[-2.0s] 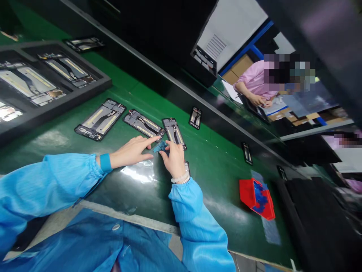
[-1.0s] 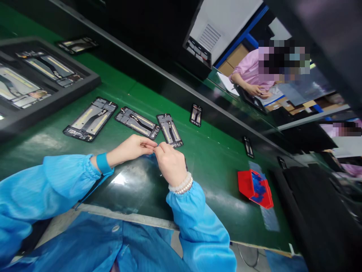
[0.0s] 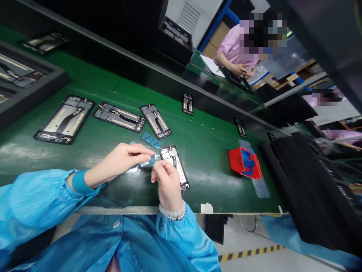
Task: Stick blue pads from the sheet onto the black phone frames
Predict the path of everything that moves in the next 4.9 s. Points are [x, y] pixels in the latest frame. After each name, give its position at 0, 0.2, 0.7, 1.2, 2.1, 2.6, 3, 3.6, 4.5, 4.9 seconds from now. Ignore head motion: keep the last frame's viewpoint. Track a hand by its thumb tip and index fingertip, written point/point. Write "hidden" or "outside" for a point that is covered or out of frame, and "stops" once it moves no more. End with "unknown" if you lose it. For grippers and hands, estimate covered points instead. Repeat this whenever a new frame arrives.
black phone frame: [176, 167] [176, 167] [172, 166] [161, 173] [144, 176] stops
small blue pad: [152, 161] [152, 161] [170, 164] [186, 167] [153, 158] [151, 158] [151, 158] [150, 160] [149, 161] [149, 162]
left hand: [151, 157]/[154, 156] [151, 158]/[153, 157] [149, 160]/[150, 148] [154, 162]/[148, 143] [151, 151]/[153, 148] [150, 152]/[153, 148] [149, 153]/[153, 149] [152, 155]/[154, 150] [150, 158]/[151, 148] [146, 163]/[150, 152]
right hand: [155, 161]/[156, 168] [154, 164]/[155, 170] [167, 175]/[176, 168] [153, 188]/[182, 171] [157, 157]/[158, 162] [155, 157]/[156, 161] [155, 156]/[156, 162] [154, 157]/[154, 162] [154, 159]/[166, 148] [153, 161]/[158, 159]

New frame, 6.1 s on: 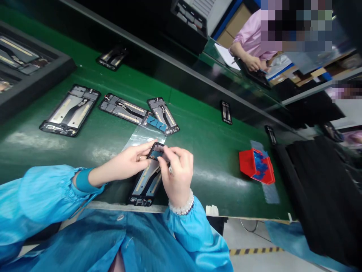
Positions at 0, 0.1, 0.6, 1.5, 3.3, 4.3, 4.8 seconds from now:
black phone frame: [148, 176] [147, 177] [144, 179] [148, 169] [201, 98] [217, 106] [217, 106]
clear sheet of blue pads: [157, 123] [157, 123] [157, 123] [157, 123] [157, 123] [154, 139] [154, 139]
left hand: [156, 162]/[162, 141] [155, 162]/[163, 143] [152, 161]/[162, 144] [154, 152]/[155, 143] [135, 128]/[136, 128] [153, 140]/[156, 136] [154, 137]/[157, 133]
right hand: [161, 157]/[164, 147] [157, 158]/[155, 154] [154, 158]/[152, 159] [277, 163]/[283, 163] [205, 98]/[207, 98] [165, 140]/[165, 135] [158, 145]/[157, 148]

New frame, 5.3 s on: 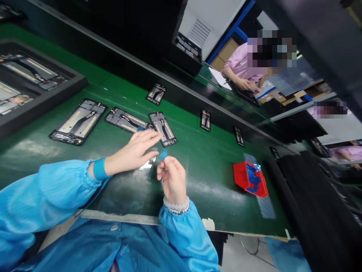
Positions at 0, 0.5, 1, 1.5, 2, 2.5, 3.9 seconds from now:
black phone frame: [156, 94] [156, 94] [162, 93] [149, 149] [153, 179] [153, 178] [156, 180]
small blue pad: [163, 155] [158, 154] [171, 148] [184, 142] [162, 164] [160, 165] [159, 167]
left hand: [158, 150]/[162, 142] [159, 149]/[155, 159] [142, 126]/[139, 114] [150, 138]/[152, 130] [158, 166]/[162, 152] [158, 167]/[162, 153] [157, 164]/[158, 158]
right hand: [165, 158]/[164, 164] [159, 158]/[160, 164] [152, 98]/[170, 93] [167, 169]/[178, 151] [167, 165]/[165, 170] [164, 165]/[163, 170] [163, 166]/[164, 172]

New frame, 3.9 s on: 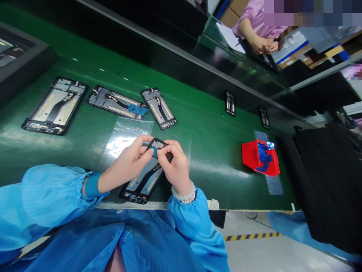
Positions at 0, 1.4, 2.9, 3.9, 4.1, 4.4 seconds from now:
black phone frame: [145, 172] [150, 174] [149, 165] [148, 171] [148, 173] [145, 173]
small blue pad: [155, 153] [155, 151] [234, 153] hidden hidden hidden
left hand: [153, 150]/[154, 143] [150, 154]/[159, 140] [148, 147]/[151, 135] [152, 154]/[154, 140] [155, 157]/[157, 141] [152, 155]/[157, 144]
right hand: [160, 152]/[161, 158] [160, 150]/[172, 144] [247, 160]/[242, 162] [163, 161]/[159, 148] [162, 161]/[161, 149] [161, 161]/[152, 150]

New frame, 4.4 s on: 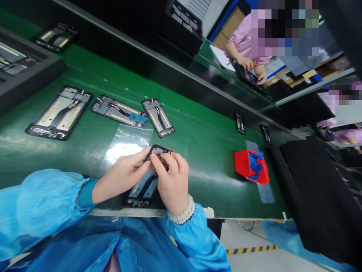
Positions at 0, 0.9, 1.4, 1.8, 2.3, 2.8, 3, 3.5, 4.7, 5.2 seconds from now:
black phone frame: [147, 178] [150, 165] [144, 154] [177, 107] [190, 100] [194, 100] stops
small blue pad: hidden hidden hidden hidden hidden hidden [156, 126] [150, 146] [149, 149] [163, 155]
left hand: [151, 162]/[156, 151] [152, 149]/[151, 140] [142, 139]/[143, 138] [131, 126]/[135, 123] [143, 130]/[142, 113] [143, 126]/[142, 124] [147, 132]/[149, 115] [150, 143]/[154, 145] [151, 144]/[152, 147] [150, 154]/[153, 144]
right hand: [160, 167]/[152, 156] [160, 180]/[161, 165] [160, 174]/[157, 171] [184, 121]/[183, 121] [192, 106]/[193, 105] [144, 126]/[142, 125] [155, 121]/[154, 124] [162, 146]/[154, 145] [150, 150]/[152, 158] [163, 134]/[182, 114]

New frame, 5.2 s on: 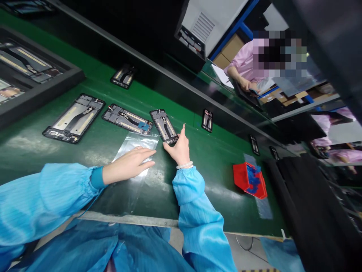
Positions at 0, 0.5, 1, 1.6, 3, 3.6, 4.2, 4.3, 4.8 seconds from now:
black phone frame: [165, 127] [151, 168] [146, 179] [146, 180] stops
small blue pad: [168, 164] [181, 171] [158, 163] stops
left hand: [154, 162]/[156, 152] [156, 155]/[156, 142] [155, 164]/[160, 148] [155, 165]/[159, 148] [155, 160]/[158, 155] [155, 161]/[159, 153] [151, 160]/[156, 150] [151, 158]/[155, 148] [151, 158]/[155, 147]
right hand: [167, 143]/[185, 125] [173, 183]/[178, 173] [163, 161]/[162, 168] [162, 160]/[161, 168] [161, 162]/[158, 167] [160, 163]/[158, 168] [159, 161]/[168, 154] [159, 163]/[169, 154] [157, 165]/[167, 153]

